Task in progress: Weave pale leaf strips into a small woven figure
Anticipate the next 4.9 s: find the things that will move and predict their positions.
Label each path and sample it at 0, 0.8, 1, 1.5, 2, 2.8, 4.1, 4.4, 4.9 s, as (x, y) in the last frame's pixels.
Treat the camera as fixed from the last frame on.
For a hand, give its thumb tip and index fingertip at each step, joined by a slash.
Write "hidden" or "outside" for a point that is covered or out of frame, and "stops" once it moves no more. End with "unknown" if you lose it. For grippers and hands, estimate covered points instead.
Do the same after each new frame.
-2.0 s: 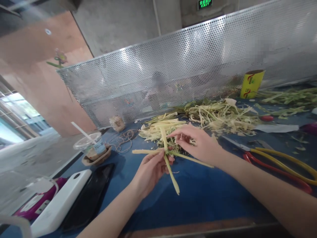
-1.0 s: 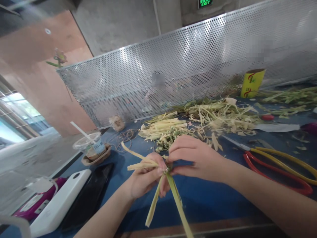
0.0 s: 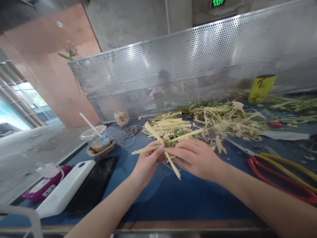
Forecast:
pale leaf strip woven figure: (165, 145) (169, 146) (170, 146) (166, 147) (168, 147) (175, 151) (174, 155) (173, 156) (172, 159)
left hand: (169, 144)/(169, 142) (173, 148)/(172, 140) (174, 149)/(172, 139) (171, 148)/(170, 144) (172, 148)/(173, 145) (177, 154)/(178, 157) (178, 157)/(181, 163) (175, 151)/(175, 168) (172, 149)/(171, 165)
right hand: (177, 156)/(170, 152) (176, 145)/(176, 146) (175, 144)/(178, 143) (180, 147)/(175, 147) (176, 150)/(174, 145) (175, 150)/(181, 147) (180, 153)/(166, 147) (179, 160)/(167, 135) (182, 152)/(170, 156)

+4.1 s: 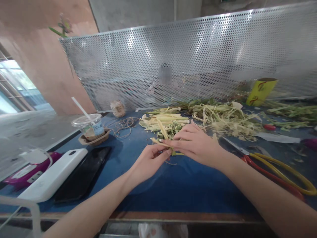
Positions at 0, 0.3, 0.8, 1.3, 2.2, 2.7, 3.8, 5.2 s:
left hand: (175, 151)/(177, 158) (173, 145)/(171, 162) (170, 142)/(167, 159) (168, 141)/(169, 157) (174, 153)/(171, 157) (174, 154)/(176, 147) (169, 151)/(173, 150) (175, 154)/(175, 142)
right hand: (178, 147)/(164, 141) (175, 154)/(166, 128) (180, 147)/(167, 149) (178, 147)/(173, 150) (178, 149)/(176, 152) (181, 148)/(178, 154) (176, 144)/(179, 147) (176, 145)/(178, 146)

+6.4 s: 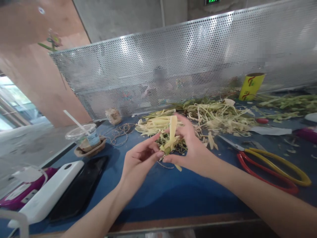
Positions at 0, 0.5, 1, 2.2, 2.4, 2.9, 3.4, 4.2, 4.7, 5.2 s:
pale leaf strip woven figure: (167, 149) (169, 147) (168, 149) (166, 153) (168, 153) (171, 155) (161, 147) (165, 152) stops
left hand: (163, 151)/(160, 135) (164, 149)/(156, 129) (167, 162)/(170, 160) (168, 155)/(168, 168) (170, 155)/(171, 167) (177, 159)/(178, 163) (166, 147)/(163, 142) (170, 149)/(171, 151) (157, 143)/(163, 137) (161, 146)/(165, 139)
right hand: (165, 157)/(172, 116) (170, 147)/(172, 146) (171, 149)/(172, 148) (169, 153)/(168, 151) (171, 150)/(171, 153) (170, 147)/(169, 145) (171, 155)/(187, 162) (170, 143)/(177, 149) (166, 148)/(166, 149) (163, 155)/(164, 159)

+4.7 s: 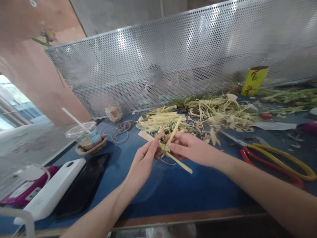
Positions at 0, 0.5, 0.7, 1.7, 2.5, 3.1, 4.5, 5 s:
pale leaf strip woven figure: (164, 149) (165, 148) (165, 147) (172, 140) (170, 152) (162, 153) (167, 152) (168, 154)
left hand: (159, 140)/(164, 133) (162, 142)/(167, 136) (163, 141)/(168, 134) (166, 149)/(168, 149) (177, 155)/(176, 163) (174, 155)/(170, 153) unknown
right hand: (168, 145)/(168, 146) (165, 152)/(166, 155) (165, 151)/(168, 153) (174, 133)/(171, 136) (171, 140)/(171, 153) (170, 155)/(175, 154) (172, 164)/(173, 164) (165, 156)/(171, 165)

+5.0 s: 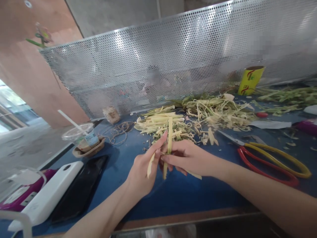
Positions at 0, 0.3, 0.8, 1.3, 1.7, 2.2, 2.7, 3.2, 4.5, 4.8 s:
pale leaf strip woven figure: (166, 155) (168, 152) (169, 145) (168, 156) (171, 157) (163, 153) (159, 153) (159, 145) (161, 143) (156, 145)
left hand: (161, 150)/(166, 135) (164, 151)/(168, 137) (173, 156)/(173, 143) (173, 153)/(174, 159) (173, 153)/(175, 164) (169, 153)/(167, 164) (166, 150)/(164, 156) (162, 144)/(162, 139) stops
right hand: (164, 157)/(169, 166) (164, 154)/(170, 159) (167, 142)/(167, 146) (169, 142)/(169, 150) (174, 130)/(173, 143) (172, 158)/(189, 170) (176, 153)/(191, 165) (172, 156)/(168, 161) (167, 145)/(170, 147) (171, 145)/(165, 140)

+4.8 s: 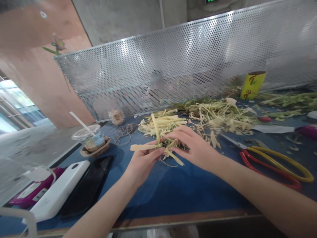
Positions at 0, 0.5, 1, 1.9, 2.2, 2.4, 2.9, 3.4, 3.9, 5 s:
pale leaf strip woven figure: (160, 145) (165, 148) (168, 149) (168, 148) (168, 149) (168, 151) (170, 146) (165, 149) (168, 149) (174, 165)
left hand: (167, 147)/(166, 140) (171, 150)/(171, 145) (170, 148)/(174, 154) (169, 148)/(173, 154) (174, 153)/(176, 154) (172, 153)/(174, 154) (172, 148)/(172, 143) (171, 151)/(171, 149) (170, 150)/(176, 164) (178, 160)/(183, 165)
right hand: (175, 147)/(169, 141) (170, 151)/(174, 154) (170, 151)/(178, 145) (171, 151)/(170, 147) (172, 150)/(170, 147) (171, 151)/(171, 149) (172, 143)/(178, 149) (175, 150)/(168, 150) (176, 148)/(169, 144) (181, 163)/(176, 166)

